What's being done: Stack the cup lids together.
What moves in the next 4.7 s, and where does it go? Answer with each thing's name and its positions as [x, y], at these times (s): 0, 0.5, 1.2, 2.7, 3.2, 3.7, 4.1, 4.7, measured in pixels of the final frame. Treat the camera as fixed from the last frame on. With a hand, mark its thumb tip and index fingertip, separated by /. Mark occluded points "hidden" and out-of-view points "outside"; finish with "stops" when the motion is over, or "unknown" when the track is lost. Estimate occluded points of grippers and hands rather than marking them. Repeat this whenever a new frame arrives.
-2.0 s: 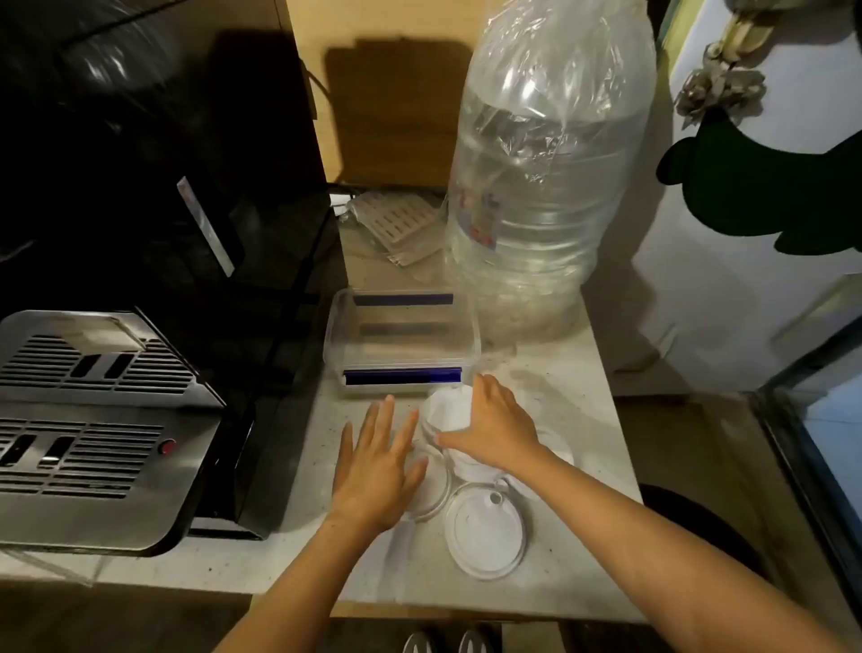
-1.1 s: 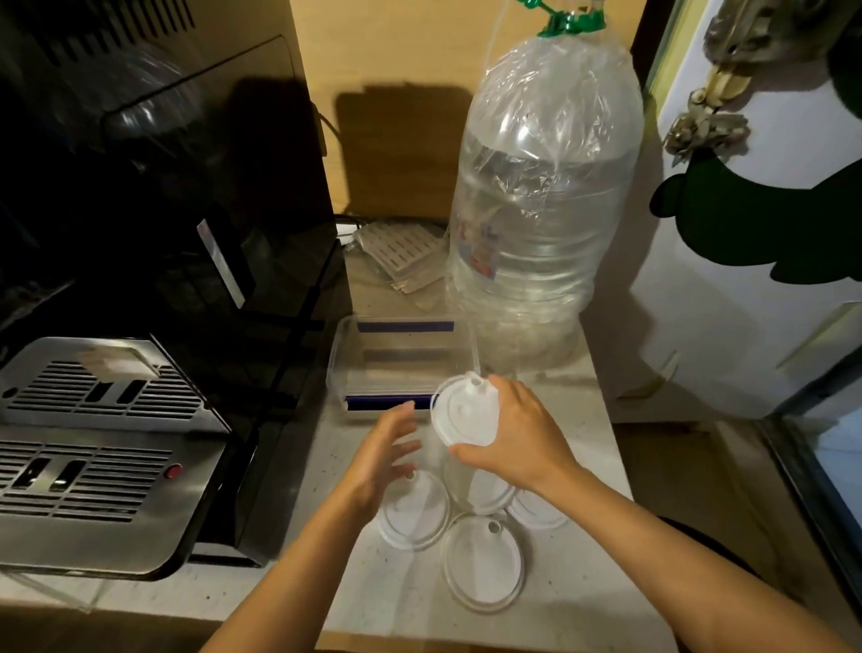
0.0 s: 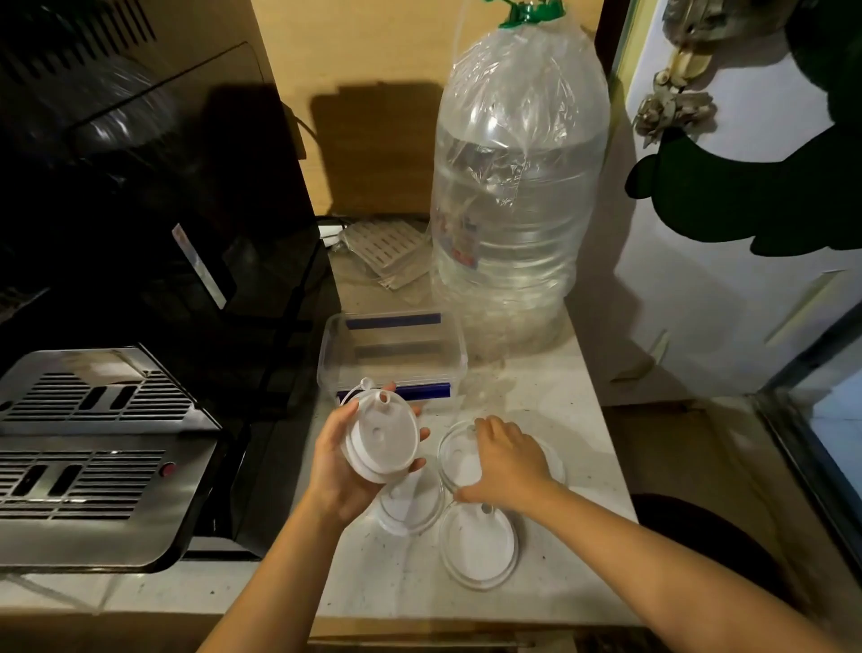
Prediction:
white plastic cup lid: [381, 432] [382, 434] [408, 408] [433, 424] [437, 407] hidden hidden hidden
white plastic cup lid: [469, 455] [471, 434] [423, 401] [445, 419] [445, 404] hidden hidden hidden
white plastic cup lid: [541, 466] [541, 466] [541, 466] [522, 410] [462, 399] [438, 407] [412, 440] [395, 483]
left hand: [367, 409]/[402, 391] [371, 408]/[407, 395] [387, 371]/[448, 366] [446, 398]/[469, 388] [441, 375]/[479, 377] [436, 396]/[470, 386] [416, 442]/[436, 406] [401, 469]/[423, 441]
right hand: [451, 493]/[473, 422] [455, 466]/[479, 406] [410, 457]/[417, 345] [504, 449]/[525, 377] [438, 438]/[458, 354] [415, 450]/[438, 356] [451, 521]/[469, 429] [445, 574]/[471, 496]

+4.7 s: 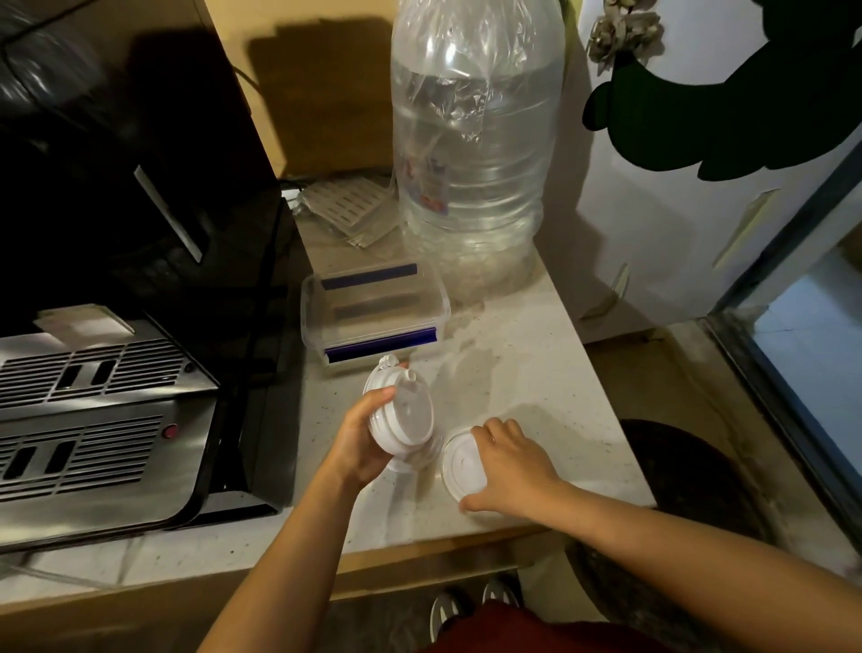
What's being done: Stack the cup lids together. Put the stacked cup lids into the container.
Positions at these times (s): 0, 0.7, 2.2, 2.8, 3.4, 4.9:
white plastic cup lid: [404, 411] [421, 356] hidden hidden hidden hidden
white plastic cup lid: [473, 466] [445, 347] [334, 400] [356, 387] [424, 329] hidden
white plastic cup lid: [409, 447] [409, 447] [402, 438] [422, 370] [434, 333] [403, 261]
left hand: [406, 399]/[420, 378] [403, 336]/[446, 327] [322, 390]/[339, 378] [341, 372]/[358, 361] [398, 308]/[437, 299] [380, 247]/[416, 237]
right hand: [454, 497]/[469, 428] [441, 399]/[429, 302] [403, 470]/[392, 398] [418, 406]/[417, 329] [432, 381]/[412, 288] [414, 310]/[404, 220]

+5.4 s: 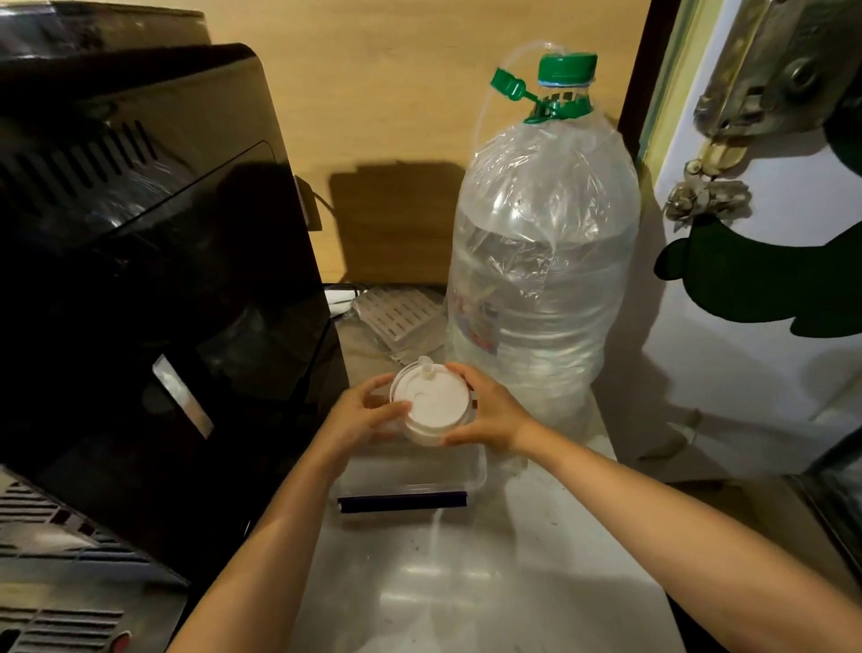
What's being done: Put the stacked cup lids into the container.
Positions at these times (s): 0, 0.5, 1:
white plastic cup lid: [431, 399] [415, 431] [414, 454]
left hand: [412, 406]/[400, 376] [418, 465]/[406, 412] [415, 471]/[409, 440]
right hand: [433, 441]/[442, 364] [426, 463]/[419, 403] [430, 450]/[426, 427]

